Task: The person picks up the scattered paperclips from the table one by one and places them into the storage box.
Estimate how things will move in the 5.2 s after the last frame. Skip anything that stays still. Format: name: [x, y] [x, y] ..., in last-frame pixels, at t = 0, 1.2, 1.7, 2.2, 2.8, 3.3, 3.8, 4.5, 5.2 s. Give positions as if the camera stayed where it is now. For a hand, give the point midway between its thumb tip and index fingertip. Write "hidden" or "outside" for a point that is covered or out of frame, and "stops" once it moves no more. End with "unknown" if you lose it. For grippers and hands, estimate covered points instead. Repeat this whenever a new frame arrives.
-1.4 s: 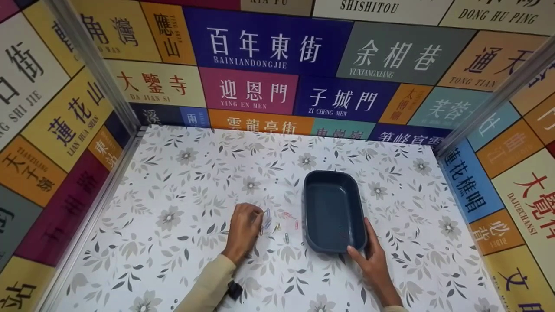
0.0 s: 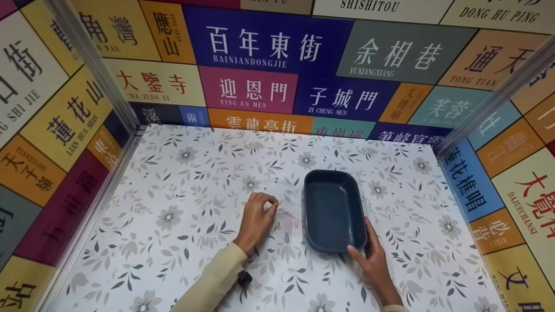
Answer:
yellow paperclip: [280, 203] [307, 199] [320, 199] [331, 199] [341, 206] [347, 209] [349, 210] [351, 219] hidden
left hand: [283, 199] [309, 195] [321, 195] [332, 194] [343, 200] [347, 204] [349, 204] [352, 212] [360, 211]

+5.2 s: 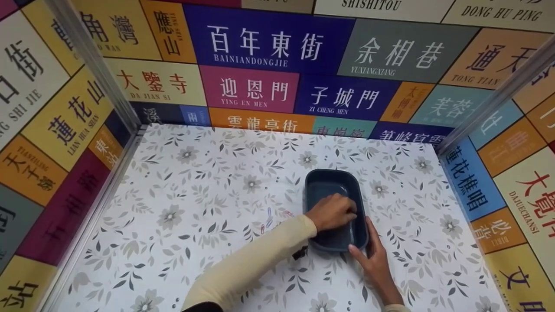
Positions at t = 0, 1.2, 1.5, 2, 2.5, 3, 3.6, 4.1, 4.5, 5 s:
left hand: [361, 210] [333, 205] [317, 207] [297, 209] [285, 210] [279, 210] [274, 206] stops

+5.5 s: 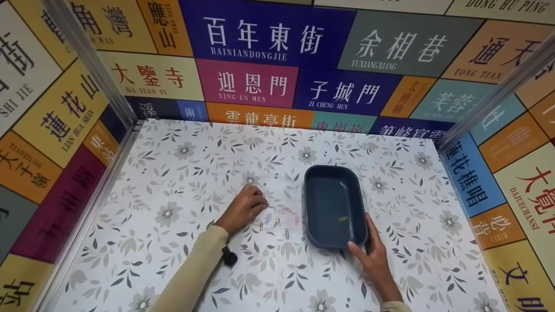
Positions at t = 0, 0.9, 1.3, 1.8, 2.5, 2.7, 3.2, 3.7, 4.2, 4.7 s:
blue paperclip: [267, 206] [272, 203] [277, 200] [285, 196] [304, 194] [309, 193] [322, 194] [329, 196] [337, 199] [343, 199]
left hand: [272, 202] [276, 200] [279, 197] [287, 192] [306, 190] [311, 190] [324, 190] [332, 192] [339, 195] [345, 196]

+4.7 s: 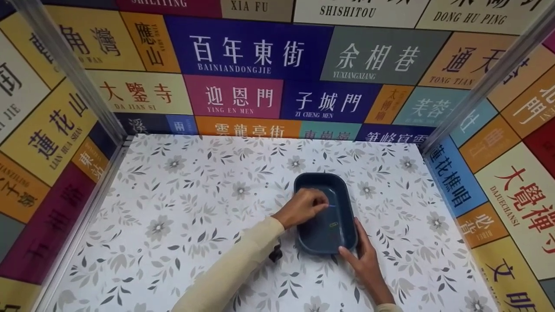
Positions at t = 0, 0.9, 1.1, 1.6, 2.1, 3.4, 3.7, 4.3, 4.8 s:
blue paperclip: [331, 205] [334, 216] [333, 217] [331, 219] stops
left hand: [334, 202] [337, 214] [339, 213] [340, 210] [340, 208] [313, 206] [302, 208] [284, 216] [271, 220]

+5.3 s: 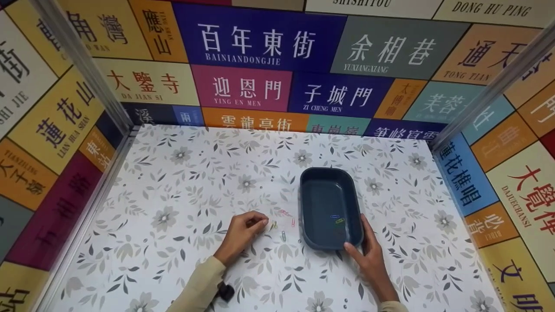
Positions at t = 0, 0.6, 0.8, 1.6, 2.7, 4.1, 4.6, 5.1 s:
pale blue paperclip: hidden [264, 221] [264, 221] [264, 222] [264, 221] [272, 214] [282, 210] [290, 208]
left hand: [274, 216] [269, 215] [269, 217] [269, 220] [268, 218] [275, 211] [284, 206] [292, 204]

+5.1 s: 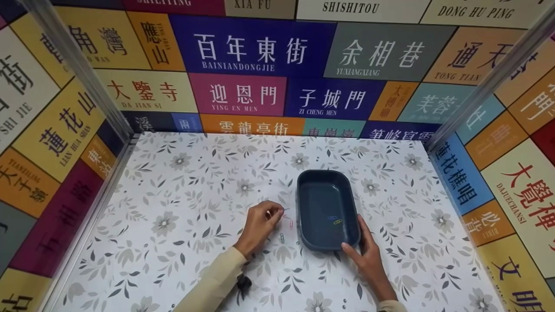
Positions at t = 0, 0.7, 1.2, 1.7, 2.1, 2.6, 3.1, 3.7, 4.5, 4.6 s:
pale blue paperclip: [287, 210] [297, 206] [304, 204] [312, 203] [319, 200] [328, 201] [336, 205] [340, 209] [342, 214] [341, 214]
left hand: [289, 207] [299, 203] [306, 201] [313, 199] [322, 196] [330, 197] [338, 200] [341, 204] stops

